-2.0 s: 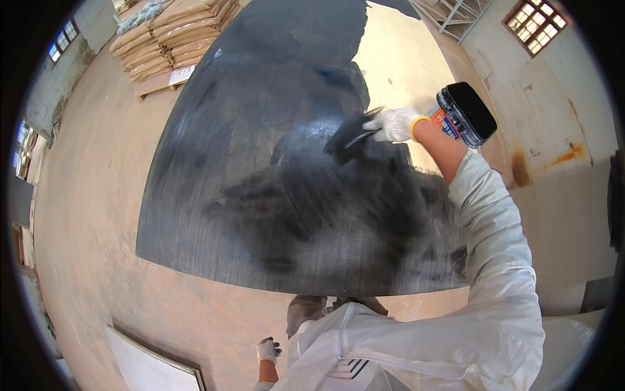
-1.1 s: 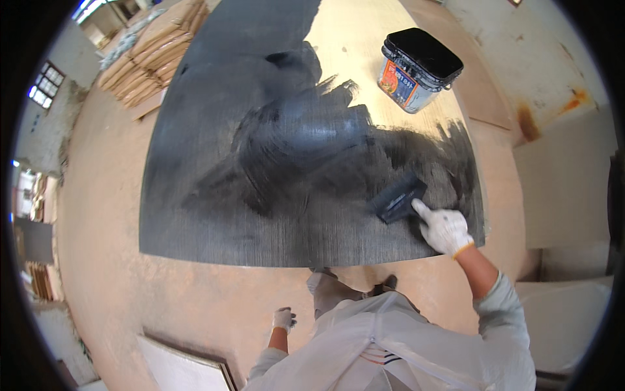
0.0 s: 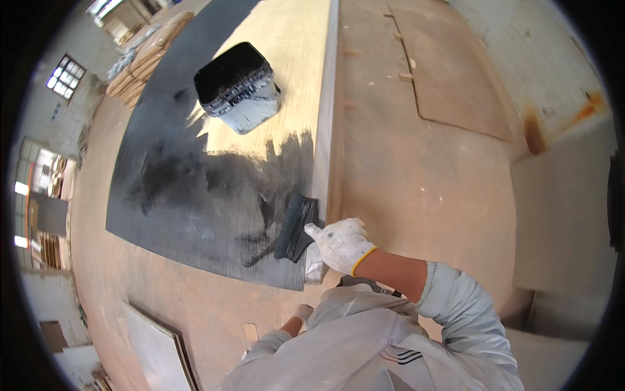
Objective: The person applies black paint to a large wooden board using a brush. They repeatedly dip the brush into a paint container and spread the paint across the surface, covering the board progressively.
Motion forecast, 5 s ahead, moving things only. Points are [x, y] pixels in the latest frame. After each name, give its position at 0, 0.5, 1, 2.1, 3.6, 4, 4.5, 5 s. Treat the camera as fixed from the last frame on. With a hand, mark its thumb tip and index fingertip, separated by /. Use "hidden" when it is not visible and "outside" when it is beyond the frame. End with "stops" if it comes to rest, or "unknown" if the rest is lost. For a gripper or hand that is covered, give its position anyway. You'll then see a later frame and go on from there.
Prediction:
wide black paint brush: [299, 228] [312, 132] [303, 31] outside outside [278, 29] [235, 132] [278, 25]
square bucket of black paint: [238, 88] [238, 88] [232, 87] outside outside stops
left hand: [313, 310]/[312, 312] [361, 290]/[360, 296] [225, 109]/[233, 118] outside/[280, 6] [302, 38]/[296, 40] [331, 91]/[319, 98] [331, 90]/[318, 98] [328, 95]/[316, 102]
right hand: [323, 243]/[313, 227] [337, 139]/[322, 131] [334, 39]/[317, 26] outside outside [289, 13]/[275, 19] [235, 101]/[226, 118] [284, 14]/[277, 18]

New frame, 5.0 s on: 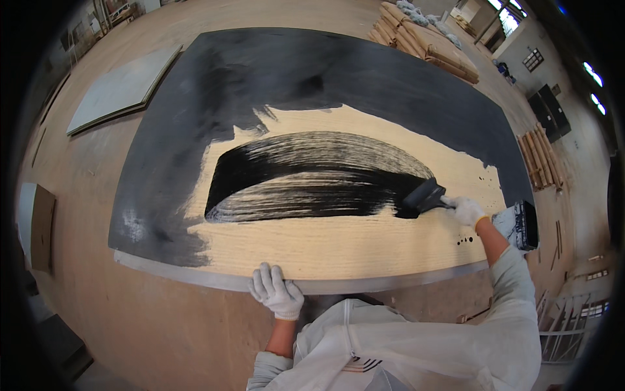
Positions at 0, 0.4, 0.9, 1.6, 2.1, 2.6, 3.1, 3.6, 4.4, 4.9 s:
wide black paint brush: [426, 197] [328, 124] [351, 119] [400, 155] [391, 145] [418, 186] [379, 166] [421, 160] [325, 131] [299, 115]
left hand: [287, 281]/[273, 267] [280, 281]/[271, 269] [270, 272]/[266, 265] [277, 276]/[272, 268] [272, 277]/[265, 269] [269, 276]/[264, 269] [266, 275]/[262, 268] [271, 272]/[267, 267] [274, 275]/[268, 269] [283, 272]/[277, 264]
right hand: [443, 204]/[440, 195] [351, 129]/[349, 131] [371, 129]/[369, 131] [422, 165]/[423, 161] [416, 157]/[415, 156] [431, 201]/[432, 197] [397, 186]/[396, 180] [439, 172]/[438, 169] [353, 135]/[342, 127] [311, 123]/[311, 122]

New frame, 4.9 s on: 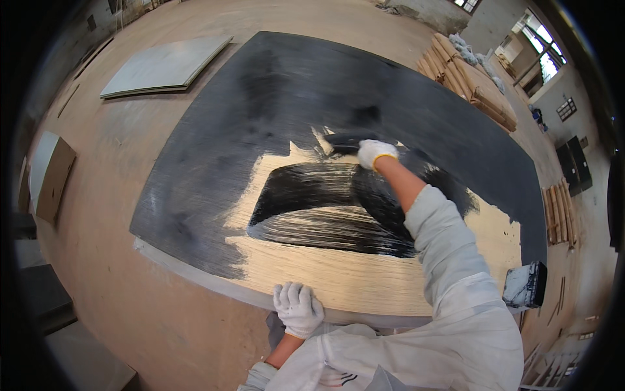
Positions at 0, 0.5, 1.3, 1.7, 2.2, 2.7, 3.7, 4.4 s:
wide black paint brush: [351, 144] [302, 166] [285, 196] [347, 188] [353, 181] [392, 197] [378, 156] [338, 166]
right hand: [362, 155]/[361, 153] [333, 168]/[328, 160] [318, 197]/[307, 186] [370, 199]/[366, 191] [377, 203]/[370, 194] [413, 207]/[405, 199] [403, 165]/[399, 155] [373, 169]/[363, 160]

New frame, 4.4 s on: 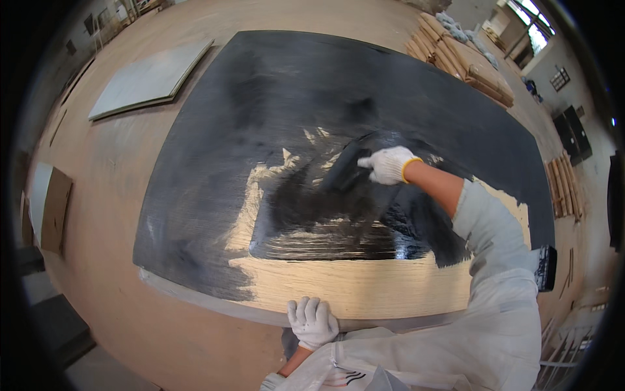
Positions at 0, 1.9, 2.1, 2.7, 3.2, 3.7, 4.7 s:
wide black paint brush: [347, 166] [263, 184] [267, 186] [273, 202] [322, 196] [445, 242] [515, 250]
left hand: [327, 312]/[326, 305] [334, 310]/[331, 304] [335, 312]/[331, 304] [337, 311]/[332, 302] [330, 312]/[328, 303] [325, 311]/[324, 305] [364, 298]/[363, 290]
right hand: [384, 167]/[373, 157] [293, 184]/[281, 177] [292, 179]/[278, 174] [307, 193]/[294, 185] [360, 214]/[348, 197] [460, 262]/[458, 245] [522, 274]/[520, 260]

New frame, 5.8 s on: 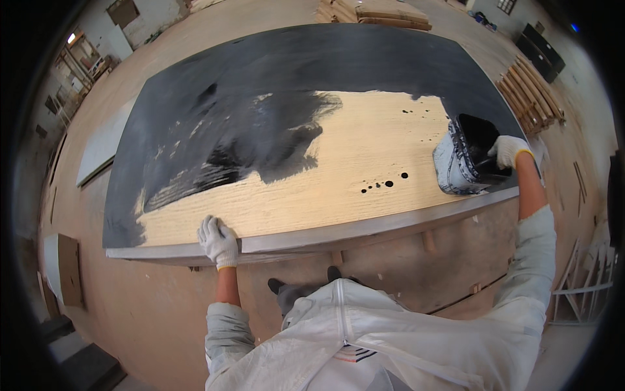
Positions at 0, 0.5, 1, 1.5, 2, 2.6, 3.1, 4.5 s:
wide black paint brush: [482, 159] [432, 157] [269, 206] [163, 230] [322, 210] [197, 219] [359, 187] [348, 96]
left hand: [220, 223]/[217, 219] [224, 226]/[216, 219] [205, 312]/[199, 306] [213, 339]/[213, 338] [208, 320]/[209, 320] [225, 310]/[226, 310] [213, 316]/[214, 318] [231, 322]/[231, 323]
right hand: [506, 167]/[495, 154] [463, 185]/[457, 160] [275, 233]/[284, 212] [170, 250]/[177, 240] [323, 230]/[333, 221] [205, 241]/[213, 230] [367, 208]/[371, 197] [362, 103]/[362, 104]

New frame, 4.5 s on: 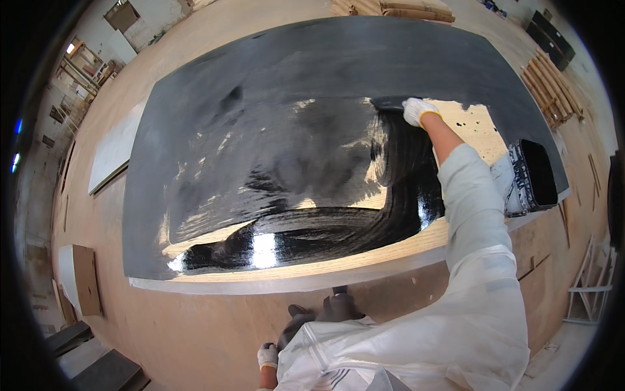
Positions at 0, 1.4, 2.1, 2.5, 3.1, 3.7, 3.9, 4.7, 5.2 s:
wide black paint brush: [391, 104] [403, 227] [440, 232] [358, 261] [313, 272] [195, 266] [280, 237] [180, 240] [187, 230]
left hand: [273, 345]/[273, 345] [265, 318]/[266, 317] [252, 342]/[253, 342] [253, 340]/[255, 340] [251, 343]/[253, 342] [252, 353]/[255, 351] [261, 365]/[264, 364] [276, 352]/[277, 351] [284, 359]/[287, 360]
right hand: [407, 113]/[405, 112] [422, 246]/[420, 234] [457, 261]/[455, 240] [372, 287]/[375, 270] [322, 300]/[329, 276] [210, 273]/[211, 260] [304, 250]/[295, 230] [193, 239]/[196, 234] [199, 228]/[196, 223]

